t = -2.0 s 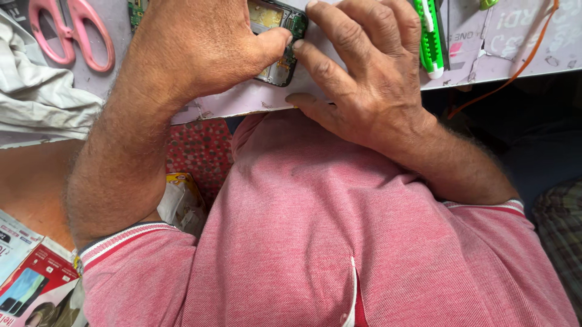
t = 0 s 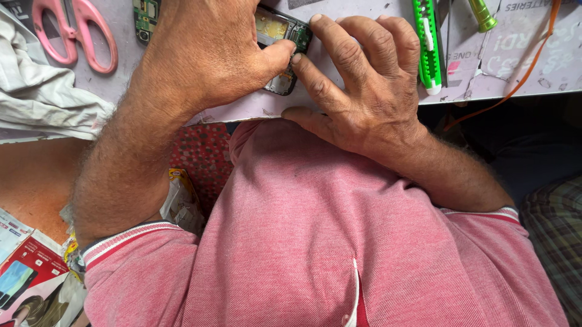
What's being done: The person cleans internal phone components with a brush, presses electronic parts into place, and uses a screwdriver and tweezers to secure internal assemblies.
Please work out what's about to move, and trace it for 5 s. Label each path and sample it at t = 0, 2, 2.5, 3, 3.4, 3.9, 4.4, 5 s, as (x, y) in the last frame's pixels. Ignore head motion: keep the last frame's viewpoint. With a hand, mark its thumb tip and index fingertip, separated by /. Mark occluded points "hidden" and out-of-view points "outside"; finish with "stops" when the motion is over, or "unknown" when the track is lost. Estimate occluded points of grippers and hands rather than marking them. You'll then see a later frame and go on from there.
opened smartphone chassis: (227, 35) (228, 38) (229, 38) (225, 43) (224, 43) (208, 49) (210, 64) (225, 49)
metal tweezers: (446, 38) (446, 38) (446, 38) (446, 38) (446, 38) hidden hidden (434, 103)
right hand: (297, 115)/(303, 60) (300, 116)/(329, 82) (298, 120)/(313, 69) (293, 124)/(300, 68) (296, 123)/(304, 68) (364, 80)/(380, 56) (420, 25)/(429, 25) (463, 99)/(413, 78)

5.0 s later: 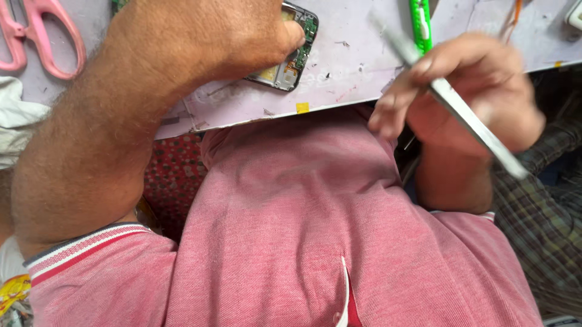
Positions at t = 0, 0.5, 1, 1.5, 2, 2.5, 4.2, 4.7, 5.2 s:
metal tweezers: (450, 98) (369, 111) (375, 94) (372, 92) (371, 93) (373, 93) (380, 88) (411, 85) (399, 74)
left hand: (258, 67)/(264, 36) (255, 67)/(263, 39) (257, 67)/(266, 39) (259, 67)/(269, 37) (260, 67)/(273, 36) (259, 65)/(273, 33) (247, 58)/(266, 27) unknown
right hand: (482, 94)/(432, 74) (342, 96)/(346, 81) (344, 72)/(364, 75) (338, 73)/(360, 76) (340, 74)/(359, 74) (339, 72)/(360, 74) (347, 68)/(368, 71) (374, 70)/(404, 63) (388, 71)/(381, 58)

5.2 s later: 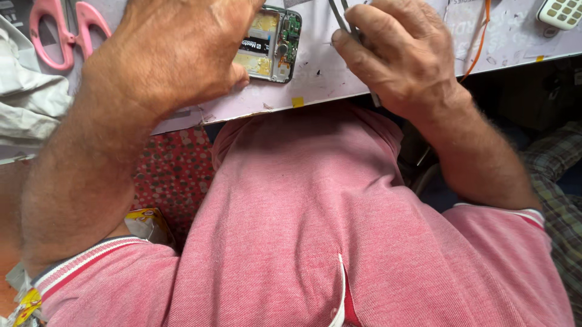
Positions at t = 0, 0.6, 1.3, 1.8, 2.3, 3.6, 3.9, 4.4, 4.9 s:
metal tweezers: (355, 44) (357, 26) (361, 4) stops
right hand: (351, 49)/(340, 34) (306, 66)/(320, 4) (294, 69)/(289, 31) (292, 68)/(290, 32) (291, 67)/(290, 32) (296, 43)/(297, 44) (296, 42)/(295, 43) (299, 65)/(295, 38) (300, 61)/(295, 34)

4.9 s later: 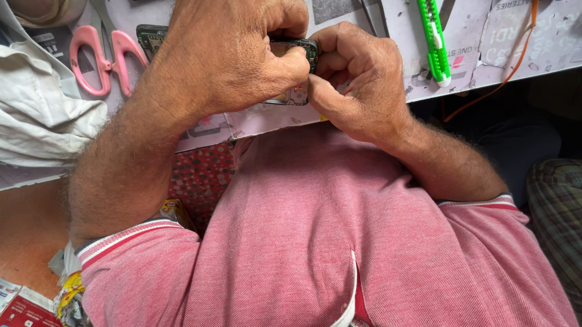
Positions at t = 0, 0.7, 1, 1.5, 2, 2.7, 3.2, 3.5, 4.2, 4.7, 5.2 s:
opened smartphone chassis: (232, 65) (257, 64) (292, 70) (293, 72) (297, 74) (293, 76) (305, 54) (304, 60) (300, 64) (294, 48) (288, 41)
left hand: (293, 58)/(291, 40) (302, 36)/(297, 31) (311, 9)/(308, 19) outside/(306, 6) (307, 4)/(304, 15) (305, 8)/(301, 18) (305, 28)/(298, 15) (303, 32)/(308, 16) (302, 35)/(310, 18) (328, 75)/outside (305, 70)/outside
right hand: (313, 75)/(308, 50) (311, 69)/(315, 43) (326, 40)/(328, 21) (325, 8)/(329, 12) (322, 13)/(327, 13) (322, 10)/(331, 14) outside outside (339, 0)/outside outside outside

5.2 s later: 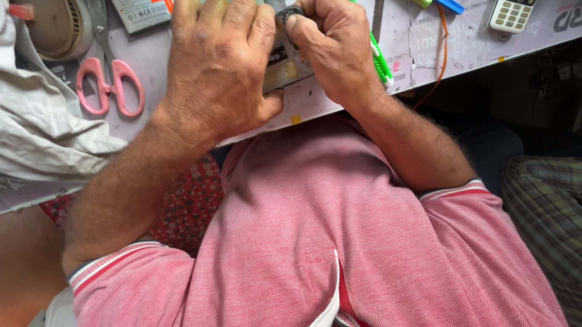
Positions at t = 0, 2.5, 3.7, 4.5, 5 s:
opened smartphone chassis: (255, 64) (219, 75) stops
green utility knife: (376, 50) (376, 50) (354, 32) (402, 74) (335, 51)
black plastic speaker module: hidden (285, 11) hidden (238, 20) (251, 31)
left hand: (276, 90)/(263, 17) (251, 71)/(234, 26) unknown
right hand: (292, 22)/(289, 28) (306, 3)/(307, 7) (346, 46)/(354, 32) (393, 68)/(418, 39) (341, 64)/(343, 44)

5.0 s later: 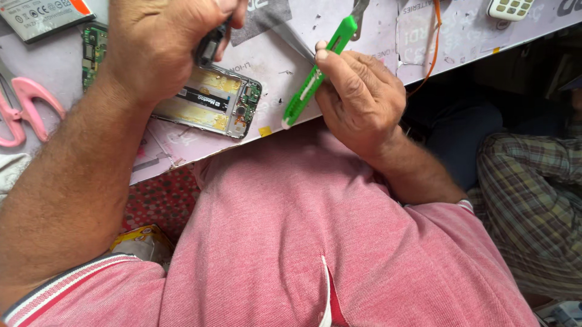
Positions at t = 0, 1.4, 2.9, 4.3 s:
green utility knife: (318, 73) (321, 110) (320, 106) (394, 9)
black plastic speaker module: (214, 38) (228, 4) (231, 12) (273, 5)
left hand: (218, 3)/(229, 27) outside outside (242, 37)/(259, 14)
right hand: (320, 67)/(323, 51) (279, 82)/(289, 72) (276, 82)/(283, 74) outside

